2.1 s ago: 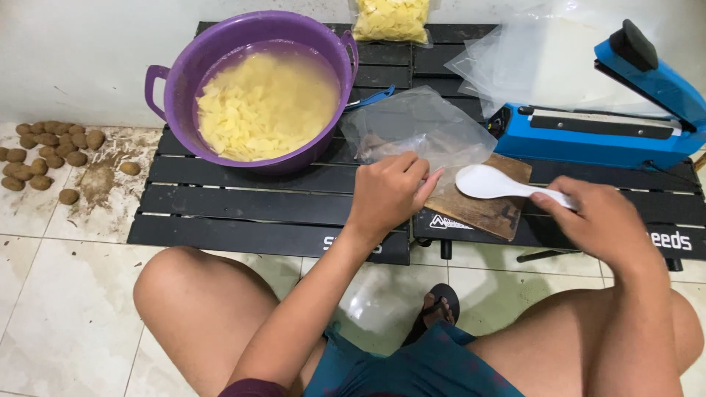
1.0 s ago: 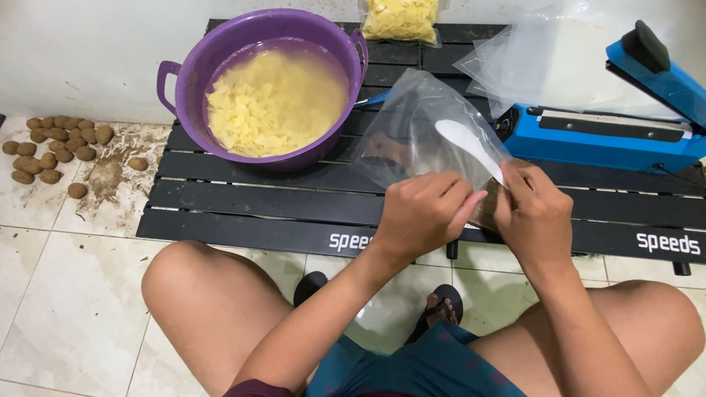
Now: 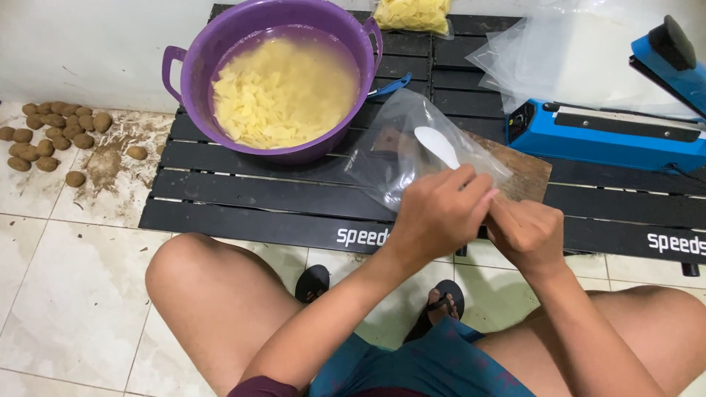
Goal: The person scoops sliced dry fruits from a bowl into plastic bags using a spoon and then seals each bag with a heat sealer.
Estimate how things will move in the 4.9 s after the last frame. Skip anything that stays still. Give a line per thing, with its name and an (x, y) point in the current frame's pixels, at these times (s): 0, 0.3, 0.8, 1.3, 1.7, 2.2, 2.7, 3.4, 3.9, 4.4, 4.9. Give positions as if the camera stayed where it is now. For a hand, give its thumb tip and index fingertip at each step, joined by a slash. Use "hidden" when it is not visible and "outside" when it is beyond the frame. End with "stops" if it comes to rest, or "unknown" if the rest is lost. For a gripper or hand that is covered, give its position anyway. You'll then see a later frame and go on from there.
white plastic spoon: (448, 156) (458, 146) (459, 166) (469, 171) (466, 178) (453, 181) (452, 197) (463, 172) (465, 185) (462, 194) (454, 191)
clear plastic bag: (419, 149) (435, 154) (450, 175) (447, 179) (466, 181) (467, 169) (459, 175) (444, 185) (430, 202) (411, 207) (377, 205)
left hand: (492, 191)/(482, 190) (514, 214)/(503, 212) (458, 177)/(445, 145) (404, 161)/(388, 145) (423, 180)/(404, 154) (400, 147)/(407, 143) (387, 138)/(390, 151) (428, 199)/(374, 133) (412, 271)/(468, 156) (410, 258)/(449, 158) (384, 248)/(397, 148)
right hand: (491, 198)/(488, 208) (496, 206)/(508, 227) (500, 198)/(494, 193) (519, 193)/(521, 183) (520, 184)/(510, 189) (498, 192)/(493, 189) (508, 188)/(498, 192) (519, 167)/(505, 176) (504, 175)/(488, 175) (510, 178)/(489, 176) (506, 183)/(488, 180)

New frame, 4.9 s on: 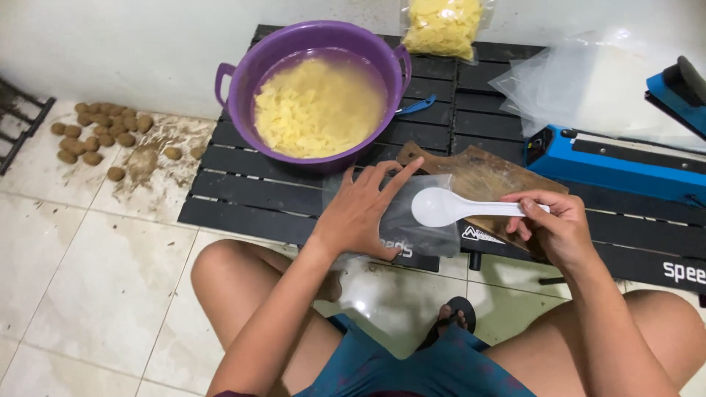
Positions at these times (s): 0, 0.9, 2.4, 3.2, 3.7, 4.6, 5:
white plastic spoon: (471, 207) (436, 186) (445, 178) (437, 184) (443, 201) (446, 180) (432, 182)
clear plastic bag: (397, 215) (387, 200) (393, 209) (382, 201) (383, 207) (391, 223) (383, 212)
left hand: (401, 256)/(419, 163) (409, 259)/(413, 147) (412, 268)/(422, 160) (401, 237)/(395, 141) (398, 244)/(398, 148) (414, 292)/(428, 168) (428, 251)/(427, 155)
right hand: (522, 203)/(504, 199) (474, 167)/(457, 174) (490, 147)/(474, 158) (472, 167)/(465, 174) (480, 170)/(476, 181) (485, 154)/(475, 164) (465, 164)/(452, 171)

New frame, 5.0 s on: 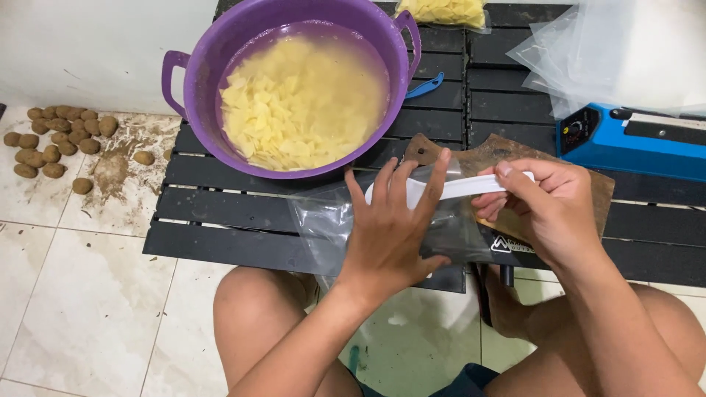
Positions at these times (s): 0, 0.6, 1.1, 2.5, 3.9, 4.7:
white plastic spoon: (452, 189) (457, 197) (463, 193) (441, 192) (343, 89) (330, 83)
clear plastic bag: (392, 229) (416, 235) (397, 245) (365, 238) (393, 244) (395, 246)
wooden cutting board: (516, 193) (516, 193) (516, 193) (519, 218) (461, 218) (461, 218)
left hand: (449, 270)/(448, 158) (470, 263)/(492, 205) (446, 240)/(444, 176) (415, 216)/(416, 178) (440, 243)/(422, 167) (441, 242)/(421, 173)
right hand: (496, 165)/(477, 173) (500, 174)/(486, 185) (500, 158)/(491, 157) (553, 158)/(486, 149) (364, 88)/(358, 82) (349, 64)/(352, 69)

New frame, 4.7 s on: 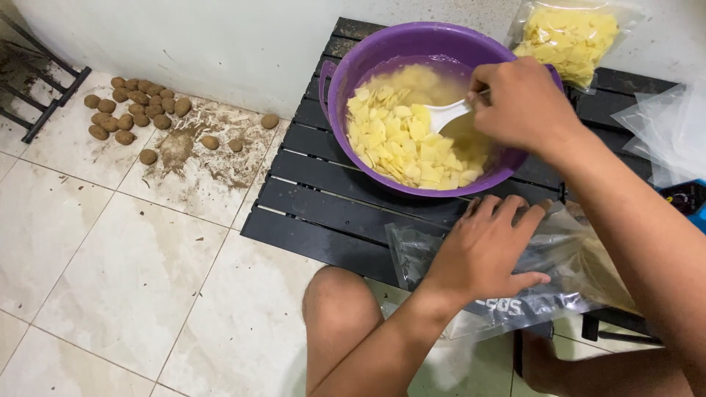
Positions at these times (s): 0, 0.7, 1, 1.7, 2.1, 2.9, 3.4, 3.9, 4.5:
white plastic spoon: (452, 111) (480, 124) (483, 131) (487, 138) (470, 139) (443, 148) (440, 150) (441, 143) (451, 142)
right hand: (480, 99)/(476, 102) (517, 103)/(518, 107) (514, 111)/(518, 112) (522, 122)/(520, 127) (504, 121)/(502, 123) (473, 135)/(472, 141) (478, 135)/(476, 141) (481, 128)/(476, 139) (493, 127)/(492, 127)

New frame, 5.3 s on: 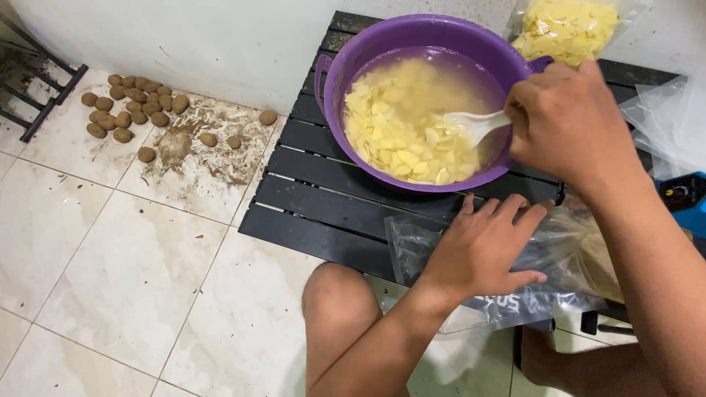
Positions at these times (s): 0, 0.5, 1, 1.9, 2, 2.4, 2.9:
white plastic spoon: (485, 122) (472, 140) (481, 126) (467, 141) (457, 145) (449, 148) (459, 145)
right hand: (527, 108)/(523, 119) (497, 125)/(498, 124) (517, 112)/(517, 110) (504, 126)/(503, 128) (496, 130)/(495, 133) (487, 136)/(486, 141) (505, 133)/(500, 137)

